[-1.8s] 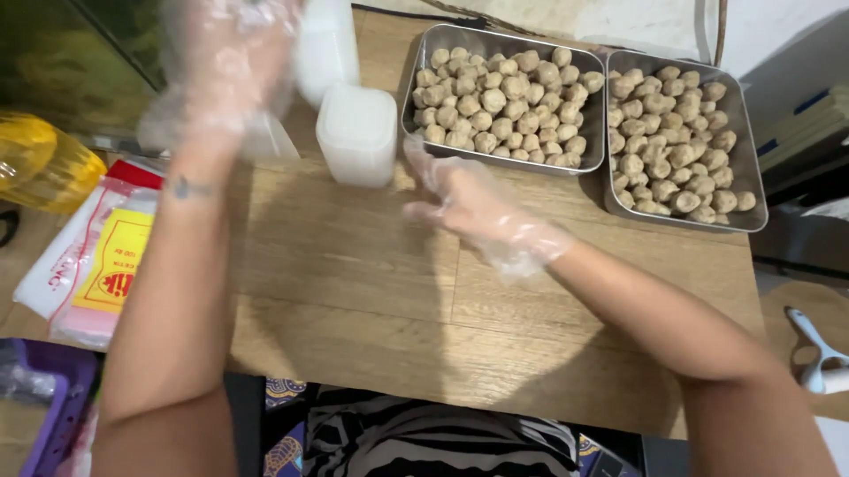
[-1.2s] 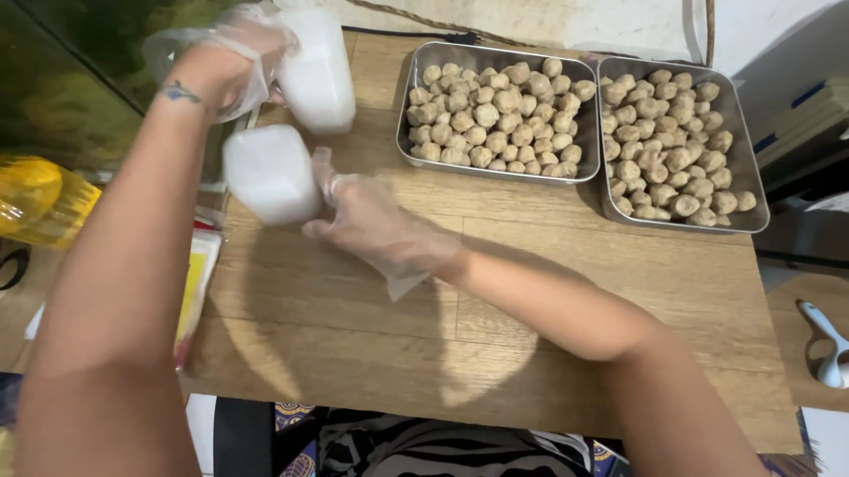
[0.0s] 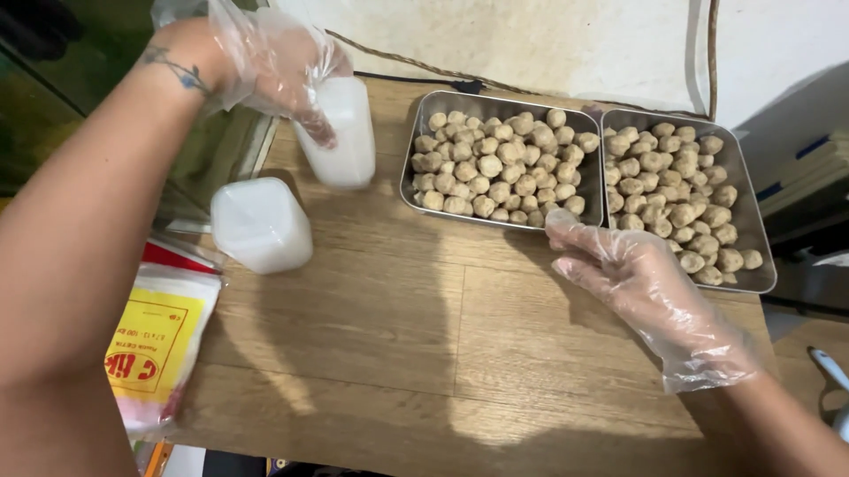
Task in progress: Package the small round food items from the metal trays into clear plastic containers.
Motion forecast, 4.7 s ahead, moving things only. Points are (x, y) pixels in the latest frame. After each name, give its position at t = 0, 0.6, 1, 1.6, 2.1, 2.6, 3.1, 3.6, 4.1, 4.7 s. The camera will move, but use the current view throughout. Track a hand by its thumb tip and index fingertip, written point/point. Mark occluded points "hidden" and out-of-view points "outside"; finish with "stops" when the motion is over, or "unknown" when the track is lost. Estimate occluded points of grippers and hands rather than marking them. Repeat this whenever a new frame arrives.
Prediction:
tall stack of plastic containers: (337, 133) (333, 132) (343, 152) (356, 149) (356, 149) (348, 152) (341, 155) stops
small clear plastic container: hidden hidden hidden hidden hidden (403, 124) (500, 296) (509, 319) (524, 331) (514, 309)
left hand: (326, 146)/(328, 109) (316, 142)/(339, 98) (326, 167)/(347, 124) (349, 155)/(326, 114) (338, 144)/(352, 121) (195, 113)/(120, 69) (458, 329)/(461, 248) (501, 367)/(500, 268) (523, 375)/(520, 272) (517, 342)/(519, 259)
right hand: (558, 273)/(549, 220) (561, 267)/(550, 223) (556, 271)/(543, 233) (539, 252)/(537, 221) (535, 249)/(534, 233) (538, 250)/(530, 228) (555, 245)/(529, 220) (559, 266)/(549, 239) (575, 266)/(561, 244) (544, 181)/(540, 200)

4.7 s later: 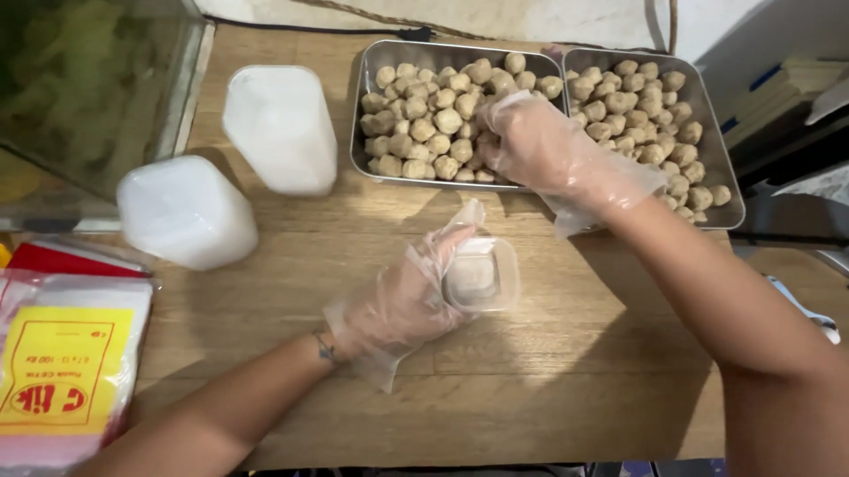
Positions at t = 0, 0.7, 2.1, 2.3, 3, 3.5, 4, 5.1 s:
small clear plastic container: (480, 274) (479, 277) (473, 250) (471, 255) stops
left hand: (486, 307)/(481, 222) (465, 320)/(476, 218) (470, 285)/(472, 260) (475, 292)/(470, 277) (470, 295)/(477, 265) (463, 300)/(485, 271) (490, 288)/(488, 258) (476, 287)/(459, 186)
right hand: (499, 137)/(496, 158) (507, 293)/(441, 297) (511, 286)/(470, 256) (522, 265)/(510, 250) (528, 178)/(537, 180) (519, 218)/(462, 218) (526, 166)/(521, 156) (481, 231)/(468, 243)

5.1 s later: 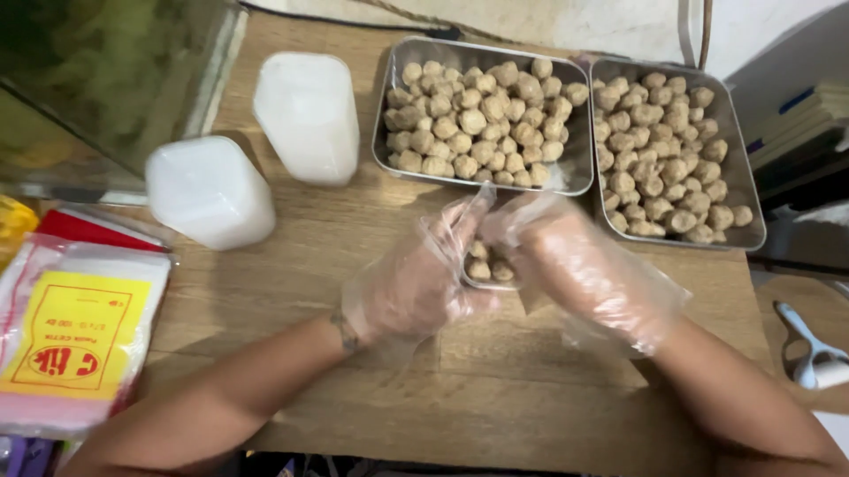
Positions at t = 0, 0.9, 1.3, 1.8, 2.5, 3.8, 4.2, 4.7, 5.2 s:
short stack of plastic lids: (210, 192) (283, 220) (297, 222) (296, 221) (281, 192) stops
small clear plastic container: (491, 258) (494, 258) (494, 258) (494, 258) (494, 258) (610, 325) hidden hidden hidden
clear square plastic lid: hidden hidden (291, 209) (291, 209) (491, 272) (611, 320) hidden hidden hidden
left hand: (498, 295)/(489, 194) (281, 271)/(301, 196) (283, 274)/(287, 166) (286, 268)/(301, 176) (421, 266)/(487, 186) (598, 306)/(609, 314) (488, 312)/(454, 322) (318, 251)/(346, 222) (208, 116)/(251, 73)
right hand: (511, 240)/(497, 250) (599, 168)/(630, 184) (595, 176)/(616, 176) (603, 182)/(655, 210) (542, 230)/(516, 200) (536, 75)/(510, 110) (407, 105)/(397, 115) (512, 188)/(495, 180) (556, 229)/(538, 217)

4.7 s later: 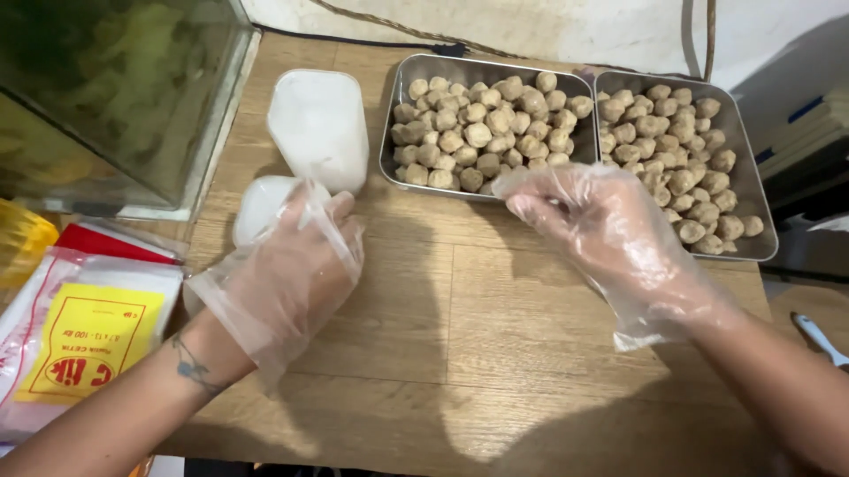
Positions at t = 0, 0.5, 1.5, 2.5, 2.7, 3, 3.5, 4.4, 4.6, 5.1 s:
small clear plastic container: hidden hidden (514, 186) (506, 265) (517, 259) (514, 256) (508, 261) (514, 260) (520, 260) (526, 256)
left hand: (323, 265)/(350, 236) (212, 141)/(254, 97) (464, 224)/(455, 208) (527, 318)/(525, 222) (506, 308)/(516, 219) (503, 300)/(505, 243) (508, 297)/(507, 252) (512, 300)/(520, 245) (509, 308)/(513, 244) (520, 307)/(510, 275)
right hand: (513, 205)/(497, 196) (559, 245)/(541, 232) (567, 183)/(544, 194) (524, 266)/(510, 245) (526, 197)/(528, 187) (534, 189)/(537, 180) (520, 264)/(516, 263) (531, 287)/(515, 280) (539, 298)/(534, 288) (523, 178)/(525, 178)

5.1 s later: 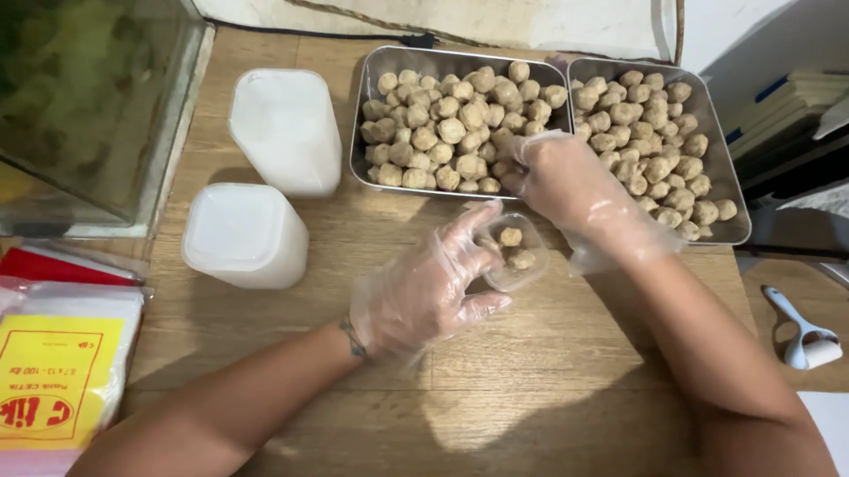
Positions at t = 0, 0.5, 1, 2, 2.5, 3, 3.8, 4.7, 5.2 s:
short stack of plastic lids: (245, 236) (245, 236) (245, 236) (245, 236) (250, 220) (252, 219) (236, 226) stops
small clear plastic container: (511, 252) (490, 246) (488, 244) (478, 240) stops
clear square plastic lid: hidden hidden hidden hidden (237, 211) (240, 209) (447, 224) (485, 229) (479, 236)
small beige meatball: (511, 237) hidden hidden (484, 231) (484, 231) (484, 231) hidden (485, 230) (486, 229)
small beige meatball: (523, 260) hidden hidden (485, 254) (485, 254) (485, 254) hidden (484, 248) (486, 249)
left hand: (507, 303)/(495, 270) (503, 287)/(483, 251) (492, 293)/(466, 258) (232, 202)/(221, 123) (221, 256)/(269, 152) (222, 257)/(243, 170) (447, 238)/(336, 205) (441, 241)/(446, 217) (450, 229)/(447, 185)
right hand: (504, 171)/(505, 169) (511, 251)/(486, 236) (501, 268)/(495, 258) (676, 113)/(687, 97) (706, 111)/(691, 84) (715, 92)/(709, 79) (526, 200)/(502, 122) (520, 225)/(486, 185) (515, 242)/(493, 212)

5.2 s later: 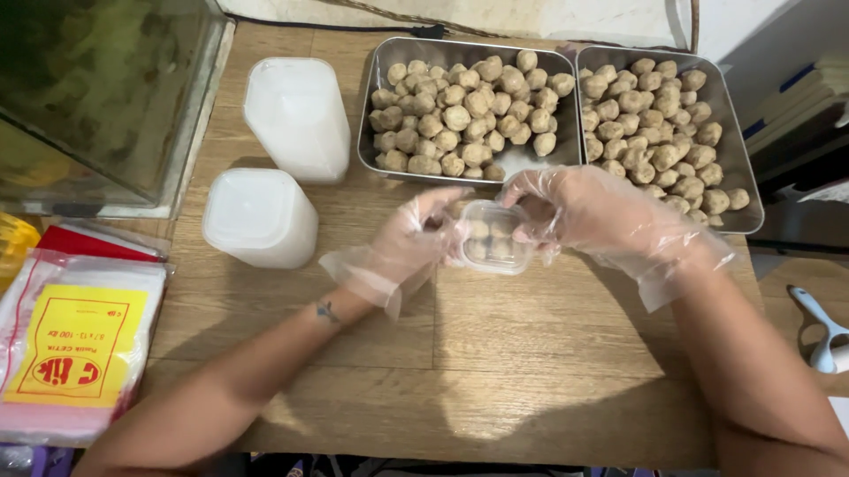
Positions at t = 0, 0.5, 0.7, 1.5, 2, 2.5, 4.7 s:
small clear plastic container: (494, 241) (606, 335) (606, 335) hidden hidden hidden hidden
clear square plastic lid: (494, 236) (607, 331) (607, 331) hidden hidden hidden hidden
small beige meatball: (500, 229) (604, 315) hidden hidden hidden hidden hidden
small beige meatball: (500, 249) (610, 338) hidden hidden hidden hidden hidden
small beige meatball: (478, 229) (578, 320) hidden hidden hidden hidden hidden
small beige meatball: (475, 249) (585, 347) hidden hidden hidden hidden hidden
left hand: (464, 228)/(462, 184) (510, 298)/(531, 288) (493, 319)/(458, 313) (236, 264)/(262, 182) (246, 252)/(250, 197) (255, 122)/(200, 137) (498, 271)/(497, 210)
right hand: (528, 242)/(507, 212) (440, 86)/(429, 96) (331, 28)/(333, 51) (519, 251)/(553, 278) (516, 301)/(481, 268) (553, 286)/(538, 246) (512, 153)/(499, 159)

